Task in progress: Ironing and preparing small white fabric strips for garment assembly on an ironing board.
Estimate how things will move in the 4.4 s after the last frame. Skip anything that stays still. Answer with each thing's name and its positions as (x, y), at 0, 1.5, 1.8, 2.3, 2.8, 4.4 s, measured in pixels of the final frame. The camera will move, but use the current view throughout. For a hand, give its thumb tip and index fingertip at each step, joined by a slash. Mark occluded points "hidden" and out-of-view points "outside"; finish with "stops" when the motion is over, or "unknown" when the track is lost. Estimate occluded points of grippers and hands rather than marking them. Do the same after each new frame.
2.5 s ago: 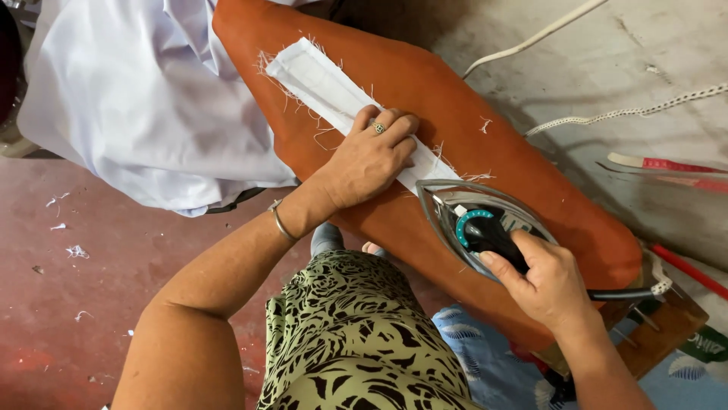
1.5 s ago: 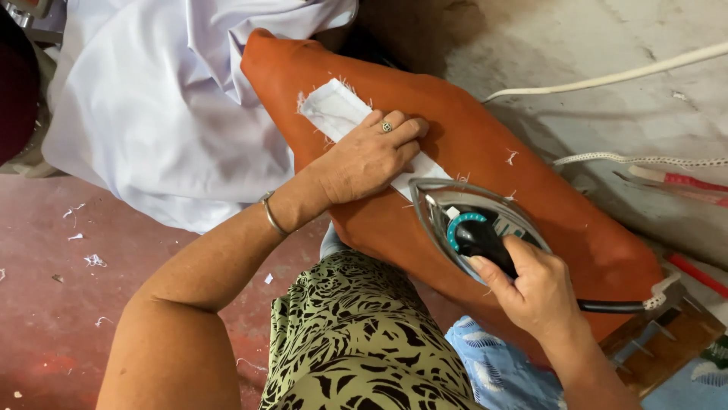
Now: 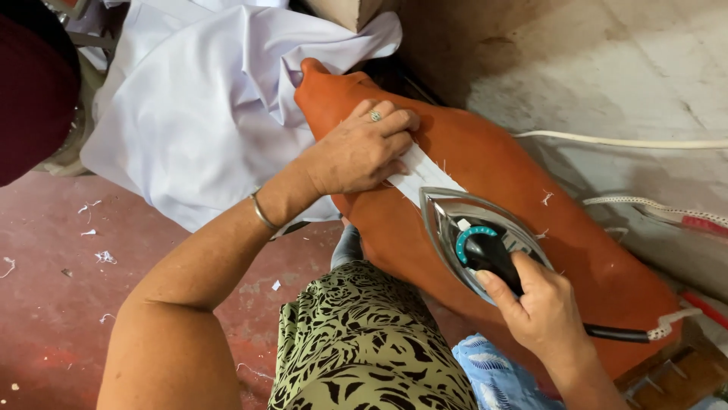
black and chrome iron: (487, 248) (452, 206) (450, 205) (445, 201) (449, 200) hidden
white fabric strip: (435, 184) (383, 138) (384, 136) (384, 136) (385, 132) (456, 209)
left hand: (405, 167)/(401, 147) (355, 129)/(344, 127) (359, 150)/(346, 144) (355, 150)/(346, 151) (353, 142)/(352, 138) (360, 140)/(352, 144)
right hand: (486, 275)/(507, 276) (452, 230)/(475, 221) (450, 230)/(479, 225) (443, 227)/(469, 218) (446, 224)/(471, 218) unknown

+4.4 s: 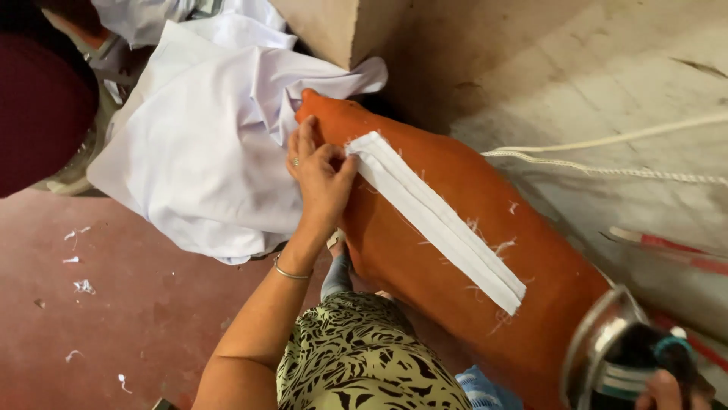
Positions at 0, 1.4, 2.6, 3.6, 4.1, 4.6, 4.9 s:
white fabric strip: (438, 221) outside outside (621, 385) (619, 355) (469, 277) (439, 248)
left hand: (353, 158)/(346, 161) outside outside outside/(676, 384) (634, 360)/(618, 350) (397, 207)/(386, 209) (382, 197)/(380, 174)

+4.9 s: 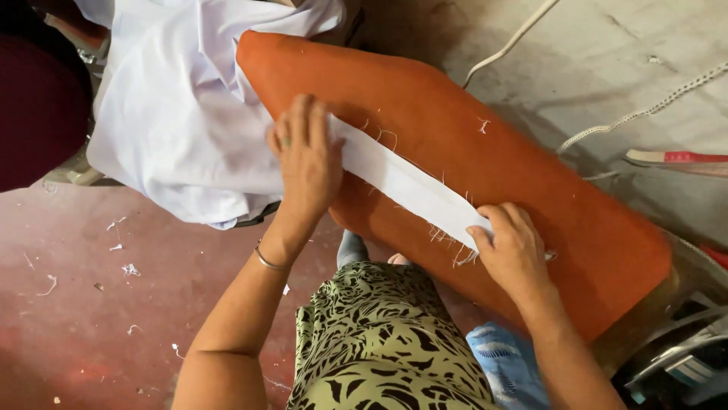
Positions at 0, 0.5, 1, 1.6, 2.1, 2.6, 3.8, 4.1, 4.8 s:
white fabric strip: (415, 190) (424, 199) (422, 200) (422, 199) (422, 202) (413, 188) (423, 200) (417, 196) (425, 202)
left hand: (345, 142)/(333, 114) (399, 163)/(398, 159) (396, 163)/(394, 164) (365, 177)/(374, 158) (409, 183)/(365, 150) (439, 203)/(450, 191) (520, 265)/(507, 253) (521, 245)/(505, 242) (523, 270)/(512, 265)
right hand: (473, 227)/(479, 209) (467, 211)/(462, 208) (475, 216)/(455, 206) (482, 225)/(460, 208) (493, 235)/(472, 217) (513, 246)/(512, 228) (537, 273)/(533, 264) (534, 269)/(531, 265) (529, 271)/(528, 254)

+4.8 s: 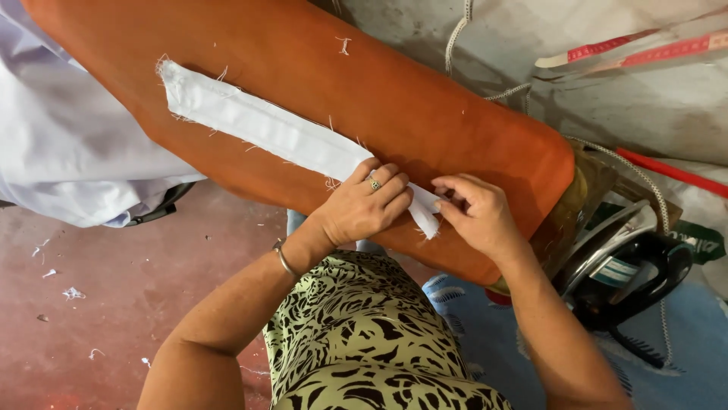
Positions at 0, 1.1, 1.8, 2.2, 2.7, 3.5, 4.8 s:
black and chrome iron: (622, 271) (622, 271) (622, 271) (622, 271) (622, 271) (518, 226) (475, 209)
left hand: (410, 195)/(406, 193) (422, 183)/(416, 183) (425, 246)/(429, 186) (437, 251)/(435, 185) (434, 245)/(437, 186) (438, 239)/(436, 181) (378, 167)/(386, 142)
right hand: (438, 201)/(433, 182) (454, 190)/(445, 188) (451, 212)/(441, 191) (450, 220)/(439, 196) (699, 263)/(681, 266) (541, 206)/(546, 235) (471, 210)/(495, 211)

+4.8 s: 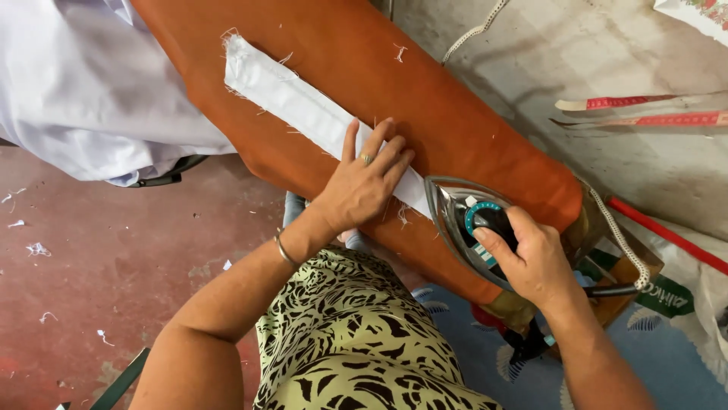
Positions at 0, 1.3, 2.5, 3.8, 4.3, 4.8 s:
black and chrome iron: (483, 231) (469, 222) (476, 213) (443, 195) (442, 193) (426, 180)
white fabric strip: (339, 131) (339, 131) (339, 131) (339, 131) (352, 144) (351, 143)
left hand: (399, 176)/(411, 154) (379, 194)/(391, 174) (404, 211)/(411, 160) (370, 172)/(374, 135) (351, 130)/(353, 129) (338, 155)/(343, 115)
right hand: (481, 232)/(502, 237) (470, 225)/(490, 233) (482, 207)/(496, 238) (440, 194)/(467, 210) (440, 189)/(466, 212) (420, 178)/(448, 198)

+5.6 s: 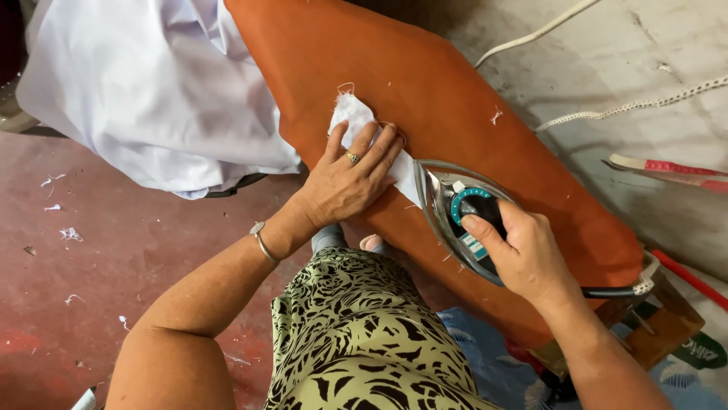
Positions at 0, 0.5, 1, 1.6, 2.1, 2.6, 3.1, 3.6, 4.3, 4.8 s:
black and chrome iron: (472, 220) (474, 219) (460, 209) (431, 187) (428, 181) (429, 182) (427, 180) (416, 173) (429, 175) (422, 169)
white fabric strip: (404, 175) (398, 171) (382, 157) (362, 140) (354, 133) (350, 130) (353, 135) (340, 131) (347, 128) (334, 111)
left hand: (394, 177)/(400, 140) (386, 142)/(388, 136) (364, 136)/(371, 128) (362, 111)/(358, 104) (358, 104)/(352, 95) (354, 87)/(347, 93) (350, 84)/(345, 94) (347, 91)/(343, 96) (348, 91)/(344, 101) (335, 92)/(338, 96)
right hand: (465, 213)/(490, 233) (466, 213)/(493, 239) (454, 207)/(478, 227) (417, 177)/(446, 198) (408, 174)/(437, 193) (417, 183)/(441, 202) (417, 180)/(440, 199) (403, 171)/(430, 192) (418, 172)/(443, 192) (410, 166)/(437, 186)

